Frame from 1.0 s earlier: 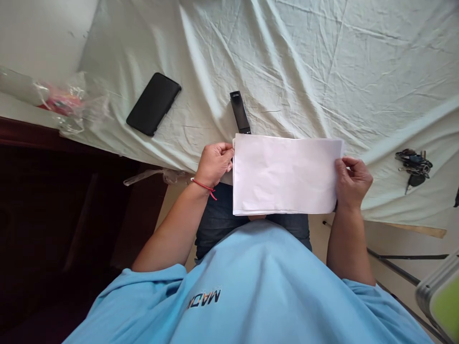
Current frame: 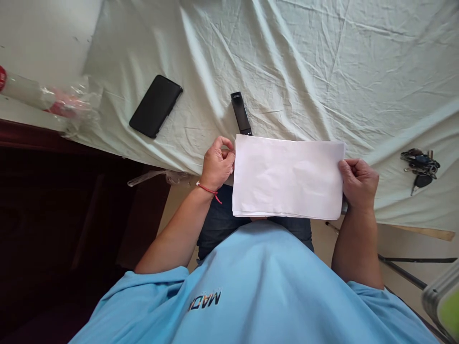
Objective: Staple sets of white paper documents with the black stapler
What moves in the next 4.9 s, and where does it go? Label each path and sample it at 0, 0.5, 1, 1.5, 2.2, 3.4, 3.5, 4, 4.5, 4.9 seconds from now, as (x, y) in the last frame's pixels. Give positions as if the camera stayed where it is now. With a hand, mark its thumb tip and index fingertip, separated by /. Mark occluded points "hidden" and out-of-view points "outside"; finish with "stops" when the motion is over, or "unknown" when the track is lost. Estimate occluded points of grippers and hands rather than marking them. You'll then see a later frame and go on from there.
stack of white paper sheets: (288, 178) (290, 179) (290, 181) (290, 180) (290, 176) (295, 170) (296, 171) (301, 184) (297, 158) (298, 157)
black stapler: (241, 114) (241, 114) (241, 114) (241, 114) (241, 114) (251, 113) (252, 114) (249, 106) stops
left hand: (237, 155)/(230, 148) (241, 156)/(234, 157) (242, 164)/(235, 147) (240, 152)/(243, 143) (237, 142)/(238, 148) (253, 127)/(254, 114) (253, 134)/(257, 122) (254, 151)/(241, 117) (248, 155)/(237, 164) (249, 159)/(240, 162)
right hand: (338, 159)/(338, 167) (338, 158)/(339, 166) (338, 158)/(340, 166) (338, 158)/(340, 166) (326, 150)/(331, 156) (332, 153)/(337, 157) (333, 153)/(337, 158) (344, 166)/(346, 171) (341, 155)/(344, 164) (342, 156)/(346, 173)

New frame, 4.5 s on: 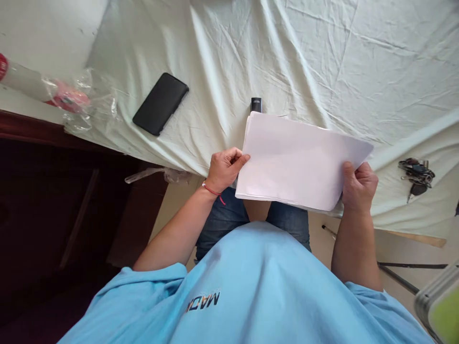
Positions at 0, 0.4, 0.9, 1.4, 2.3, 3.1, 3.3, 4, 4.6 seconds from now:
stack of white paper sheets: (300, 162) (300, 161) (303, 158) (306, 151) (305, 155) (306, 171) (304, 186) (297, 181) (295, 183)
left hand: (251, 157)/(240, 166) (252, 161)/(243, 164) (254, 160)/(240, 166) (254, 162)/(238, 168) (247, 146)/(237, 164) (255, 150)/(244, 161) (257, 147)/(245, 158) (250, 144)/(242, 155) (252, 144)/(239, 160)
right hand: (342, 161)/(344, 170) (342, 161)/(346, 178) (349, 161)/(346, 177) (356, 162)/(345, 168) (352, 163)/(344, 167) (357, 166)/(355, 168) (352, 167)/(350, 169) (344, 172)/(341, 176) (343, 173)/(339, 175)

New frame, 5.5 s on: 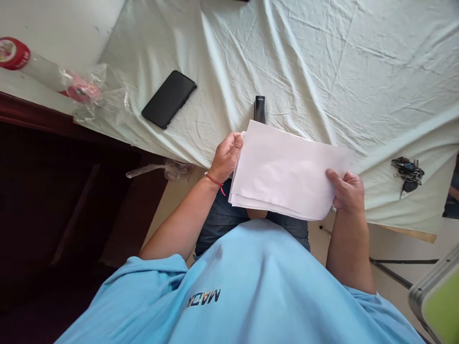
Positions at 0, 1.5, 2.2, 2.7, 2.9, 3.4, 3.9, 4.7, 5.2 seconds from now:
stack of white paper sheets: (290, 173) (313, 133) (299, 171) (296, 179) (298, 178) (300, 171) (301, 173) (303, 161) (296, 159)
left hand: (245, 135)/(248, 142) (264, 135)/(259, 140) (257, 147)/(249, 157) (253, 143)/(248, 151) (251, 142)/(249, 145) (250, 136)/(252, 124) (238, 143)/(256, 128) (254, 142)/(246, 153) (255, 146)/(239, 155)
right hand: (325, 167)/(332, 170) (338, 149)/(351, 143) (333, 166)/(333, 170) (330, 171)/(334, 177) (332, 170)/(336, 176) (334, 166)/(335, 168) (334, 166)/(334, 168) (344, 166)/(342, 169) (338, 163)/(339, 174)

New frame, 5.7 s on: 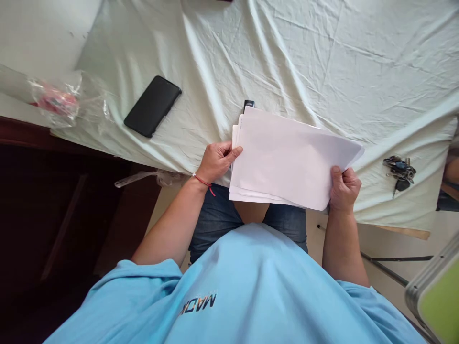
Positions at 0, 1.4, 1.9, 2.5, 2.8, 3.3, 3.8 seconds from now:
stack of white paper sheets: (293, 160) (298, 146) (303, 139) (306, 140) (310, 139) (315, 135) (300, 158)
left hand: (246, 149)/(228, 160) (248, 151)/(228, 162) (246, 158)/(234, 163) (245, 162)/(234, 164) (245, 167)/(235, 166) (241, 155)/(237, 160) (240, 152)/(235, 156)
right hand: (334, 165)/(334, 176) (341, 164)/(336, 174) (349, 162)/(341, 167) (348, 162)/(340, 166) (352, 163)/(344, 165) (354, 162)/(344, 165) (333, 167)/(335, 166)

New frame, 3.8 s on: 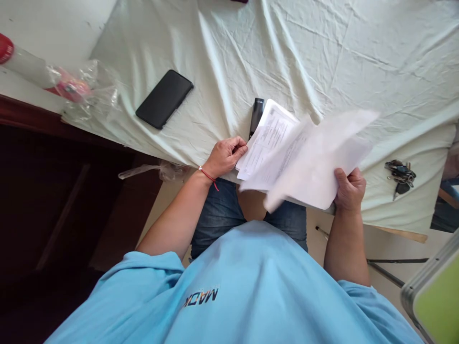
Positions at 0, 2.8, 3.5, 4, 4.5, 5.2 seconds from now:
stack of white paper sheets: (305, 158) (306, 164) (292, 178) (292, 177) (294, 177) (296, 174)
left hand: (248, 149)/(242, 153) (255, 149)/(253, 154) (246, 147)/(240, 156) (248, 142)/(242, 153) (247, 139)/(248, 142) (245, 143)/(256, 130)
right hand: (336, 168)/(338, 167) (326, 170)/(333, 171) (327, 171)/(325, 178) (333, 163)/(333, 176) (335, 162)/(335, 174) (337, 161)/(337, 171)

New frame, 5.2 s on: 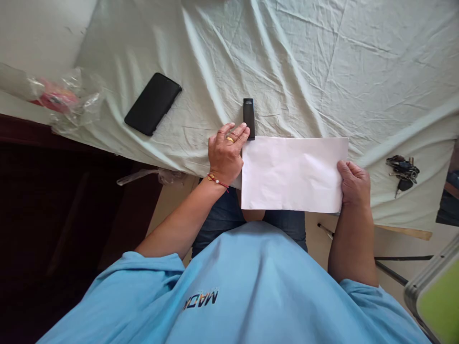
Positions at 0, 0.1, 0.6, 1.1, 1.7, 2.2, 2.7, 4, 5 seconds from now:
stack of white paper sheets: (294, 174) (295, 177) (305, 185) (288, 157) (294, 153) (298, 146) (301, 146) (299, 142) (303, 138)
black stapler: (249, 118) (251, 122) (248, 106) stops
left hand: (241, 145)/(251, 131) (240, 145)/(251, 131) (230, 145)/(238, 140) (246, 152)/(231, 166) (249, 158)/(230, 168) (248, 161)/(232, 169) (248, 162)/(238, 166) (243, 153)/(234, 160) (247, 154)/(239, 157)
right hand: (336, 161)/(337, 170) (335, 160)/(336, 170) (355, 170)/(357, 185) (331, 159)/(332, 164) (341, 158)/(337, 164) (346, 157)/(339, 168) unknown

